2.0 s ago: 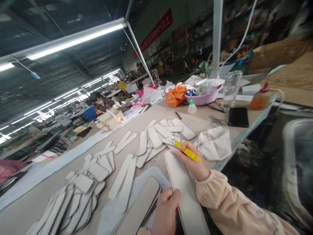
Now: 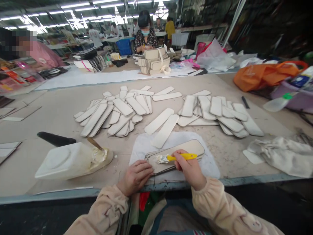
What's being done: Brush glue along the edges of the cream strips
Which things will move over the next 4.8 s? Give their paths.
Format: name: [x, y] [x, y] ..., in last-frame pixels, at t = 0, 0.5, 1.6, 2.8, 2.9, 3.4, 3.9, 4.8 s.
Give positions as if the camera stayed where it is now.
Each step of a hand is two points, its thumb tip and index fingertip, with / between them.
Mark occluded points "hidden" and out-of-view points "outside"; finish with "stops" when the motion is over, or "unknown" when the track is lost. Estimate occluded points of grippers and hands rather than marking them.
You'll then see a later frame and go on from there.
yellow-handled glue brush: [177, 157] [202, 160] [175, 160] [217, 159] [236, 158] [255, 158] [266, 162] [263, 161]
left hand: [151, 173]/[155, 171] [151, 173]/[156, 171] [150, 172]/[155, 171] [151, 172]/[156, 172] [151, 173]/[155, 172] [161, 144]/[162, 145] [160, 142]/[161, 145] [163, 140]/[163, 136]
right hand: [176, 152]/[174, 157] [197, 158]/[197, 158] [175, 155]/[174, 160] [214, 155]/[211, 159] [230, 152]/[225, 155] [256, 153]/[247, 153] [269, 158]/[258, 157] [266, 157]/[256, 156]

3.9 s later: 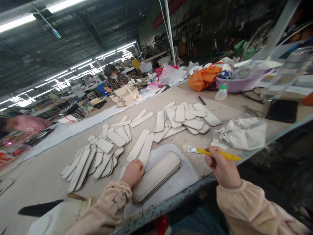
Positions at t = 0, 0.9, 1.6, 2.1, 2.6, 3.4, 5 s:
yellow-handled glue brush: [211, 153] [211, 153] [211, 151] [194, 161] [185, 157] [190, 147] hidden
thin cream strip with a hole: hidden [146, 149] [141, 152] [165, 188] [160, 181] [165, 180] [228, 137]
left hand: [140, 167]/[142, 170] [143, 164]/[143, 160] [132, 160]/[132, 161] [147, 207]/[146, 206] [138, 203]/[139, 208] unknown
right hand: [211, 149]/[207, 151] [210, 149]/[207, 150] [206, 150]/[204, 148] [189, 167]/[192, 163] [176, 162]/[183, 159] [182, 149]/[185, 149] unknown

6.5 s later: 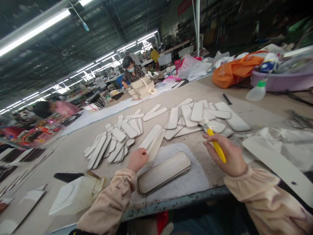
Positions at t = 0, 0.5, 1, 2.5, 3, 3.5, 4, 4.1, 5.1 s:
yellow-handled glue brush: [214, 140] [199, 148] [186, 157] [184, 154] [185, 151] [165, 175] [189, 151] [189, 151] [181, 142]
dark-edged cream strip: [164, 172] [164, 172] [164, 172] [164, 172] [164, 172] [164, 172] [164, 172] [164, 172] [153, 165]
thin plain cream strip: [153, 150] [169, 175] [163, 174] [162, 172] [160, 172] [161, 171] [162, 170] [161, 170] [154, 165]
left hand: [145, 156]/[147, 156] [144, 186]/[144, 189] [142, 184]/[141, 179] [140, 195]/[143, 189] [139, 194]/[144, 189] [139, 193]/[144, 189] [140, 193]/[144, 189] [140, 194]/[144, 189] [129, 185]/[129, 174]
right hand: [205, 144]/[208, 141] [189, 153]/[196, 149] [181, 159]/[183, 159] [177, 158]/[182, 154] [180, 156]/[182, 153] [162, 185]/[162, 181] [182, 156]/[185, 152] [182, 156]/[185, 152] [171, 150]/[181, 143]

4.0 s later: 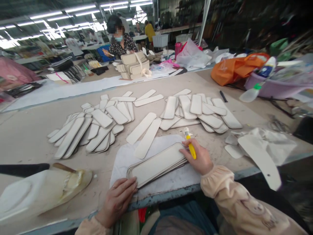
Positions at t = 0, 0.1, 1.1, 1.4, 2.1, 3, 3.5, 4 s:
yellow-handled glue brush: [190, 144] [189, 145] [195, 136] [209, 125] [226, 129] [235, 125] [256, 121] hidden
dark-edged cream strip: [158, 164] [158, 164] [157, 159] [167, 158] [186, 174] [190, 166] [191, 98] [188, 103]
thin plain cream strip: [158, 164] [158, 164] [159, 156] [166, 153] [180, 170] [186, 165] [189, 99] [188, 103]
left hand: [132, 190]/[138, 185] [132, 190]/[138, 185] [119, 183]/[120, 170] [152, 176]/[155, 164] [189, 192]/[186, 186] [208, 179]/[199, 178] [201, 98]/[194, 102] [136, 156]/[137, 154]
right hand: [182, 150]/[185, 145] [181, 149]/[185, 145] [182, 144]/[192, 137] [190, 136]/[203, 126] [211, 135]/[217, 130] [224, 124]/[227, 127] [244, 119]/[247, 118] unknown

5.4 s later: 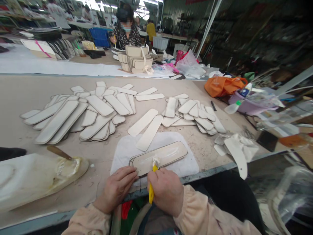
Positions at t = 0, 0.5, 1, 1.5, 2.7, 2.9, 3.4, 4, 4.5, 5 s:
yellow-handled glue brush: [153, 180] [177, 157] [165, 176] [193, 152] [216, 152] [229, 152] [231, 153] [227, 153] [228, 144] [214, 156]
thin plain cream strip: [150, 133] [150, 133] [150, 133] [150, 133] [150, 133] [150, 133] [153, 129] [153, 129] [163, 128] [175, 166]
left hand: [135, 177]/[139, 175] [136, 178]/[139, 175] [136, 178]/[140, 175] [137, 178]/[140, 175] [139, 175]/[141, 174] [144, 150]/[142, 151] [149, 142]/[147, 146] [149, 141]/[147, 144] [150, 138]/[148, 140] [148, 180]/[152, 181]
right hand: [152, 180]/[152, 183] [175, 151]/[173, 156] [164, 175]/[163, 178] [186, 149]/[184, 153] [212, 148]/[208, 151] [227, 147]/[219, 147] [230, 148]/[223, 148] [225, 149]/[220, 149] [224, 147]/[222, 143] [201, 157]/[209, 156]

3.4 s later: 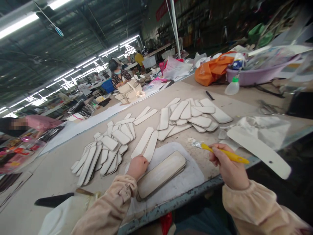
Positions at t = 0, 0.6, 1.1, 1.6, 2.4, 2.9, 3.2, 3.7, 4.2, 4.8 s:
yellow-handled glue brush: [219, 152] [214, 154] [201, 147] [195, 164] [182, 155] [182, 154] [182, 154] [158, 181] [187, 152] [184, 155]
thin plain cream strip: [150, 148] [149, 148] [147, 148] [166, 183] [160, 175] [159, 175] [159, 175] [159, 175] [164, 172] [161, 175]
left hand: [146, 162]/[146, 166] [145, 161]/[146, 165] [128, 165]/[130, 167] [134, 204]/[145, 204] [141, 188]/[139, 196] [142, 186]/[140, 196] [142, 187]/[140, 196] [142, 187]/[140, 196] [142, 188]/[138, 195] [141, 189]/[138, 184]
right hand: [213, 147]/[211, 148] [209, 151]/[207, 151] [196, 152]/[197, 147] [183, 168]/[193, 164] [176, 159]/[179, 157] [178, 159]/[178, 156] [178, 158]/[179, 155] [157, 196]/[158, 189] [178, 160]/[181, 154] [177, 158]/[180, 153]

